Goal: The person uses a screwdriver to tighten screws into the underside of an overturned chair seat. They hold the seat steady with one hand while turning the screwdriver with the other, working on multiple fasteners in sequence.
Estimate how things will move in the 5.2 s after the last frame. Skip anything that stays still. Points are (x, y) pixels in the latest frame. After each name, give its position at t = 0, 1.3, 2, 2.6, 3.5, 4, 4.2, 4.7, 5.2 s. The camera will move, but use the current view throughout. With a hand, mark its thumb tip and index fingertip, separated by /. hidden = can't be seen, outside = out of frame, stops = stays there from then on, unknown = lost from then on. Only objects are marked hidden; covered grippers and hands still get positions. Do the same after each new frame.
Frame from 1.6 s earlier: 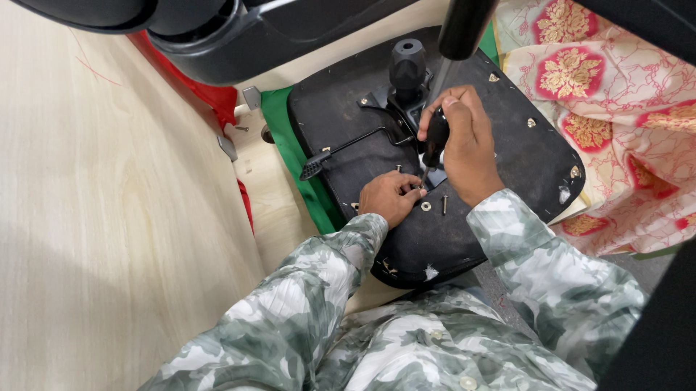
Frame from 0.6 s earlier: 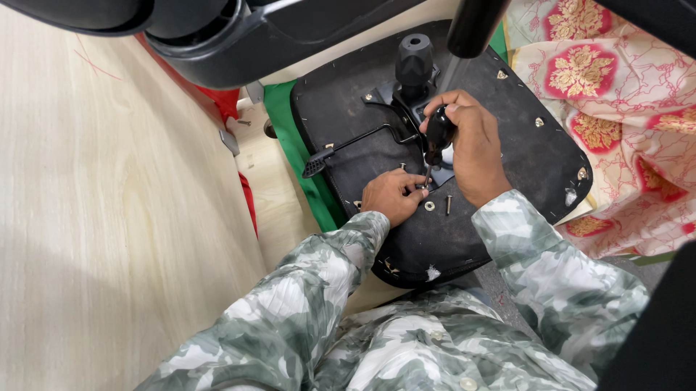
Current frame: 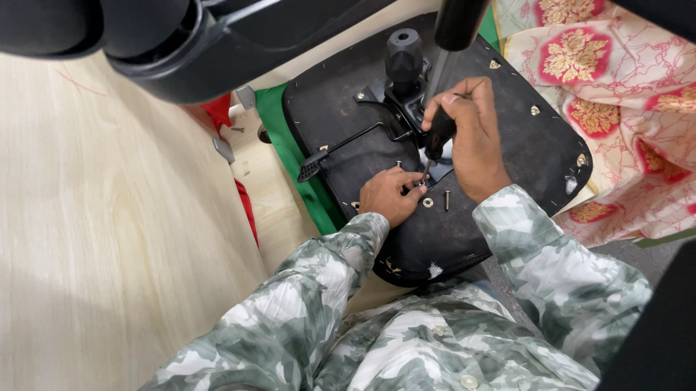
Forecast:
black-handled screwdriver: (436, 139) (432, 142) (445, 142) (434, 132) (439, 132) (437, 131) (436, 129) (422, 138) (434, 133)
right hand: (453, 96)/(451, 97) (448, 107)/(433, 106) (485, 70)/(454, 100) (446, 95)/(436, 98) (450, 100)/(439, 102) (449, 97)/(440, 96) (456, 80)/(428, 95) (420, 104)/(419, 101) (457, 82)/(437, 95)

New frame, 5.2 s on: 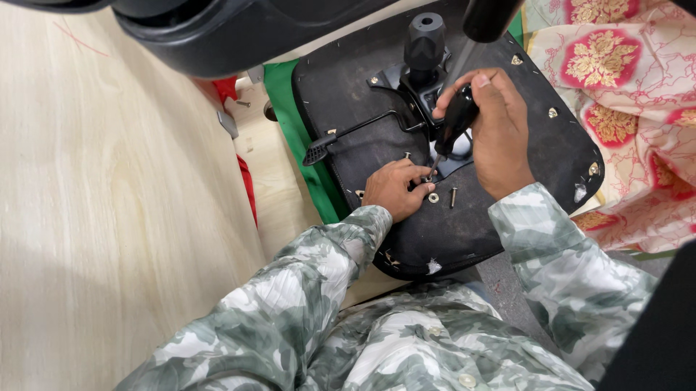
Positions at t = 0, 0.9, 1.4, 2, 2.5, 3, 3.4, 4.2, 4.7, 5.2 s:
right hand: (484, 76)/(460, 88) (452, 104)/(439, 101) (479, 88)/(444, 103) (461, 99)/(447, 99) (494, 77)/(457, 100) (478, 89)/(472, 94) (475, 109)/(453, 103) (492, 87)/(456, 94) (483, 73)/(451, 89) (459, 91)/(436, 105)

